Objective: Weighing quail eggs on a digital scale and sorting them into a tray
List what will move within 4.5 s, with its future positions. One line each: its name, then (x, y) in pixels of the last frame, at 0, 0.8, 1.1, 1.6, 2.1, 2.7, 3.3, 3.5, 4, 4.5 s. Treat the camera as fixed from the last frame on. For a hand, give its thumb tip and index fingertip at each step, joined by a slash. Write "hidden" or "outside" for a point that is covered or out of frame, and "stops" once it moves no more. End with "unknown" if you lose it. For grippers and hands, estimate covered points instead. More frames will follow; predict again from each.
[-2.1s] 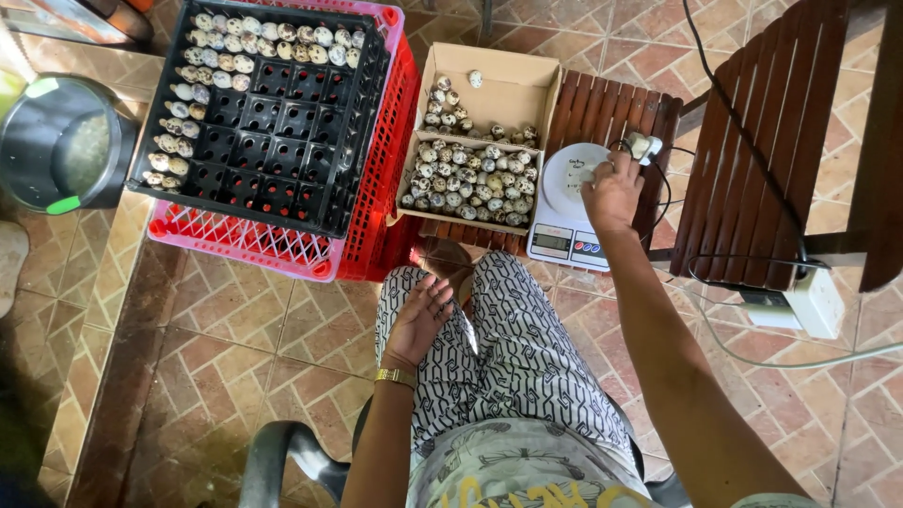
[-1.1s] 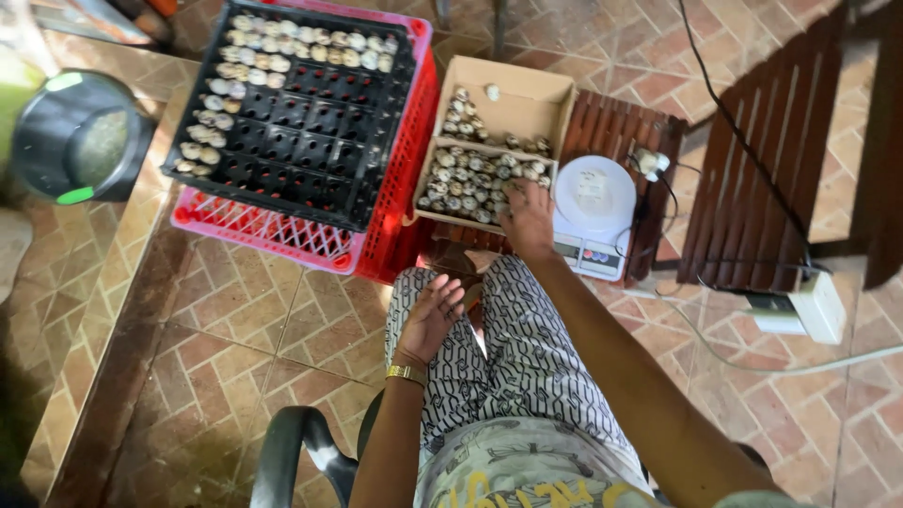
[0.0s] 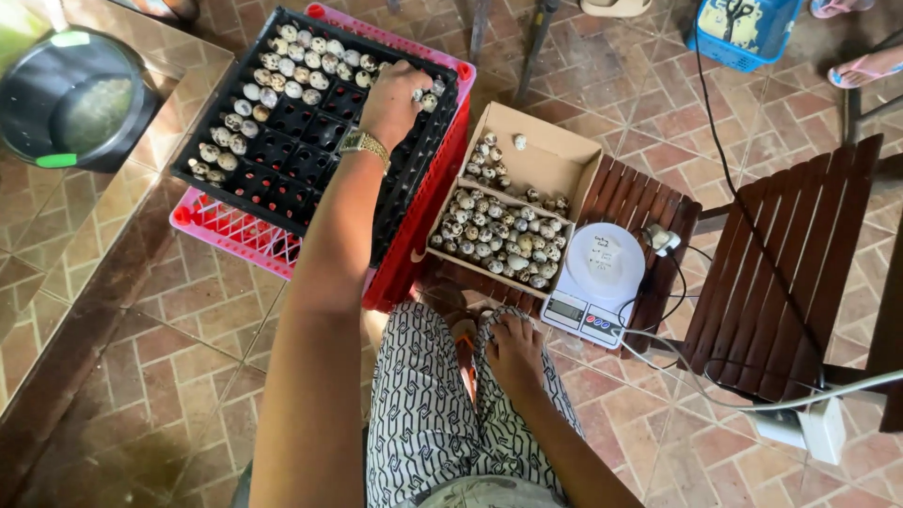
left hand: (415, 107)/(430, 88) (418, 116)/(429, 94) (420, 117)/(429, 98) (423, 113)/(430, 96) (422, 105)/(429, 92) (422, 114)/(430, 93) (426, 125)/(421, 101) (426, 122)/(418, 98) (418, 123)/(425, 92) (412, 95)/(416, 67)
right hand: (491, 343)/(494, 330) (489, 342)/(492, 331) (491, 341)/(493, 331) (492, 340)/(493, 328) (491, 341)/(492, 330) (492, 353)/(493, 339) (425, 120)/(427, 103) (422, 123)/(429, 108) (421, 122)/(432, 109) (434, 107)/(450, 102)

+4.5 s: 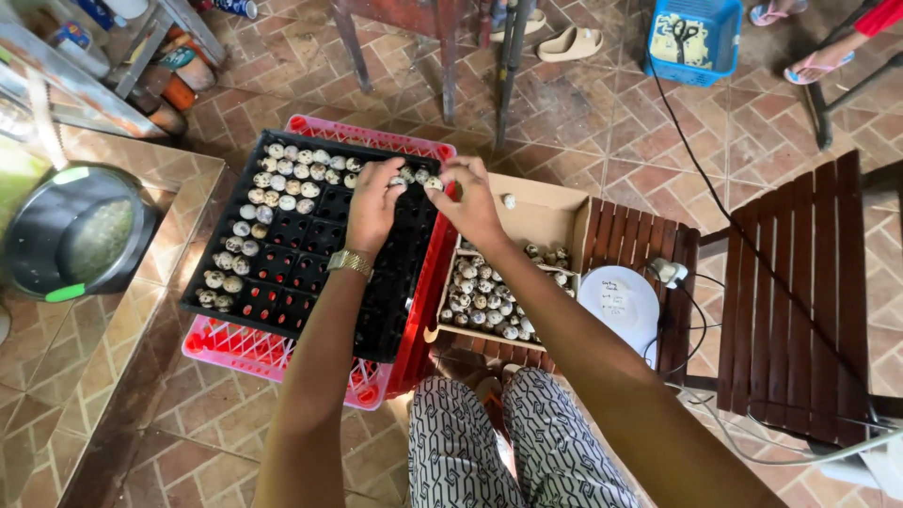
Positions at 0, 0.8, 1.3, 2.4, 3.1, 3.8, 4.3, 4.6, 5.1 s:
cream speckled quail egg: (433, 185) (639, 306) (637, 305) (674, 320) stops
greenish speckled quail egg: (398, 182) (499, 372) (457, 392) (457, 396) (456, 397) (455, 399) (456, 398) (455, 399) (453, 406)
left hand: (404, 186)/(404, 160) (485, 374)/(492, 355) (447, 394)/(452, 372) (444, 399)/(450, 375) (446, 399)/(451, 374) (446, 401)/(450, 376) (447, 401)/(450, 375) (445, 402)/(449, 375) (444, 409)/(446, 381)
right hand: (427, 193)/(442, 185) (628, 306)/(638, 308) (620, 300)/(632, 301) (637, 298)/(649, 292) (538, 404)/(548, 371) (535, 406)/(542, 375) (533, 406)/(538, 375) (534, 408)/(540, 379) (621, 328)/(628, 316)

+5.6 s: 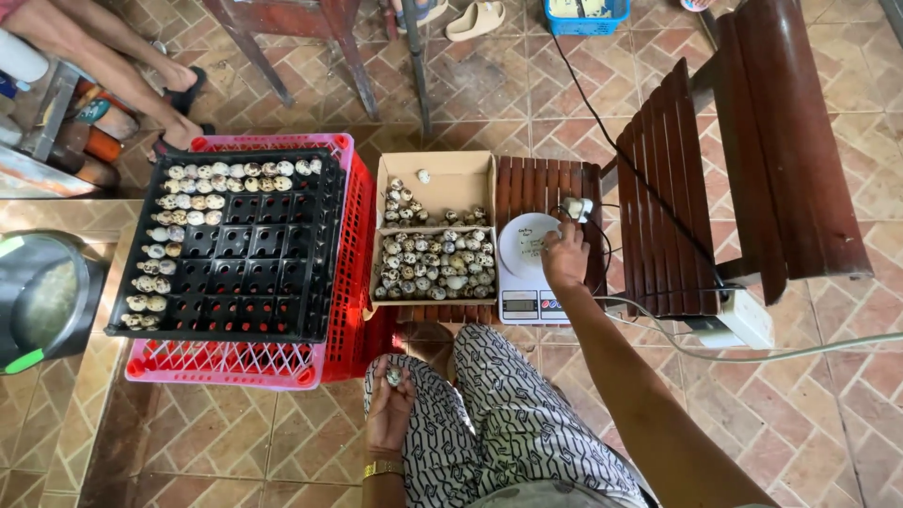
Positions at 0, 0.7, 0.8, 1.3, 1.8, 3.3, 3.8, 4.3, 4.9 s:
cream speckled quail egg: (547, 240) (532, 232) (517, 222) hidden hidden (476, 207) stops
greenish speckled quail egg: (392, 377) (394, 373) (395, 374) (394, 376) (393, 374) (484, 280) (543, 241) (538, 240) (534, 254)
left hand: (385, 381)/(386, 355) (387, 378)/(387, 354) (387, 380)/(387, 354) (386, 378)/(387, 358) (382, 377)/(387, 356) (418, 373)/(421, 352) (414, 372)/(415, 348) stops
right hand: (544, 250)/(550, 240) (529, 234)/(540, 233) (507, 226)/(515, 217) (457, 214)/(484, 201) (472, 206)/(478, 207) (487, 281)/(494, 276) (531, 243)/(542, 240) (527, 245)/(539, 240) (449, 339)/(447, 329)

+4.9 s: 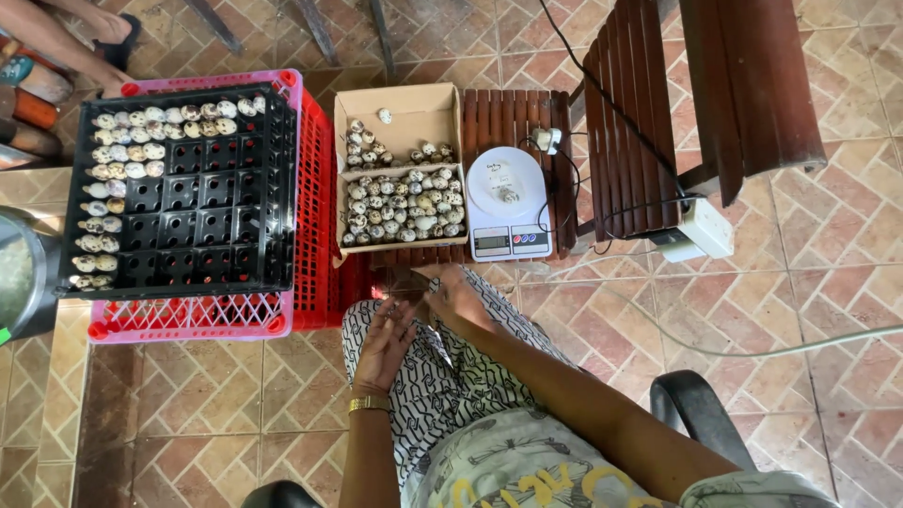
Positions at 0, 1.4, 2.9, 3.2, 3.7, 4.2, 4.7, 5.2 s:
greenish speckled quail egg: (506, 195) (506, 195) (506, 195) (506, 195) (506, 195) (506, 193) (476, 168) (446, 143)
right hand: (425, 283)/(422, 274) (420, 314)/(412, 288) (421, 318)/(413, 293) (431, 288)/(427, 268) (515, 189)/(518, 179) (508, 194)/(524, 178) (507, 186)/(526, 176) (451, 150)/(466, 125)

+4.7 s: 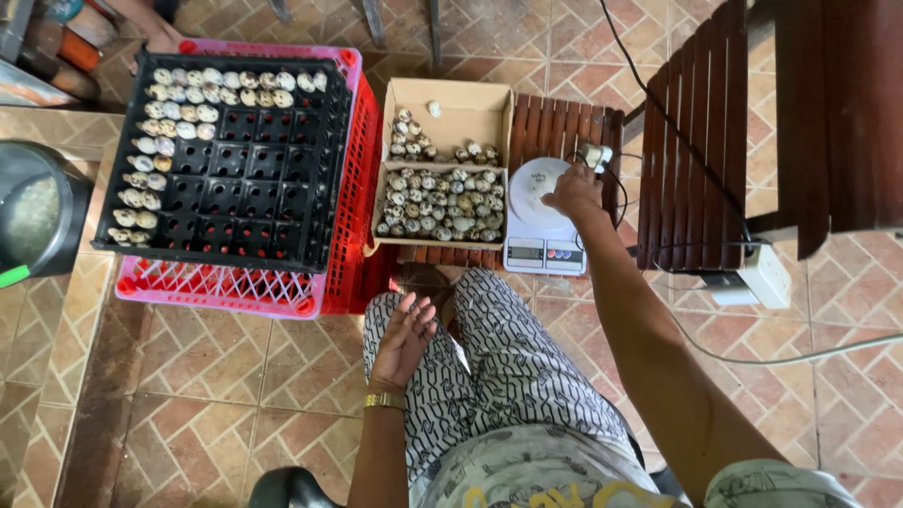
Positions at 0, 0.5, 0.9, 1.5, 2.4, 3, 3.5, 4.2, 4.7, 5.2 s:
greenish speckled quail egg: (523, 174) (495, 143) (487, 140) stops
left hand: (408, 316)/(412, 294) (406, 321)/(410, 295) (407, 315)/(413, 291) (404, 314)/(412, 292) (441, 310)/(447, 288) (328, 115)/(328, 94) stops
right hand: (546, 196)/(566, 189) (496, 151)/(515, 127) (486, 153)/(500, 141) (483, 156)/(492, 151) (468, 312)/(466, 300) (468, 316)/(465, 306) (466, 311)/(464, 306) stops

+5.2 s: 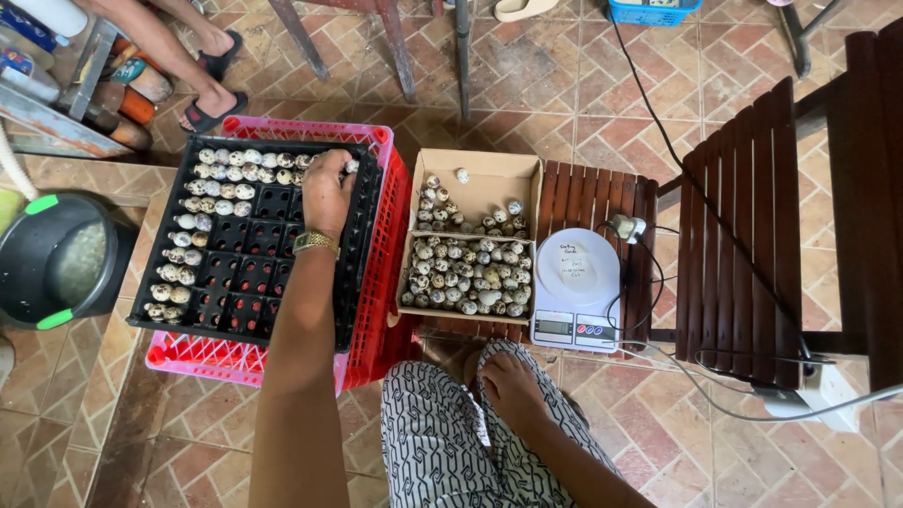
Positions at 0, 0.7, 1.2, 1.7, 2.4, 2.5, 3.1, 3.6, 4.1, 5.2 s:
whitish quail egg: (351, 167) (348, 172) (326, 151) (422, 288) (486, 369) (485, 369) (568, 246) (567, 250) (570, 268) (570, 268)
dark-spotted quail egg: hidden hidden hidden (430, 309) (482, 391) (483, 391) (448, 401) (444, 399) (428, 396) (435, 393)
left hand: (352, 180)/(350, 161) (349, 184)/(348, 164) (335, 163)/(323, 148) (414, 289)/(432, 284) (475, 375)/(489, 368) (475, 377)/(489, 370) (436, 393)/(452, 383) (430, 393)/(445, 383) (414, 392)/(429, 379) (422, 393)/(434, 375)
right hand: (484, 379)/(483, 377) (485, 379)/(483, 376) (485, 377)/(484, 376) (497, 351)/(487, 349) (491, 387)/(485, 367) (489, 386)/(485, 368) (569, 247)/(583, 239) (565, 249)/(584, 233) (477, 351)/(512, 304) (455, 400)/(464, 349)

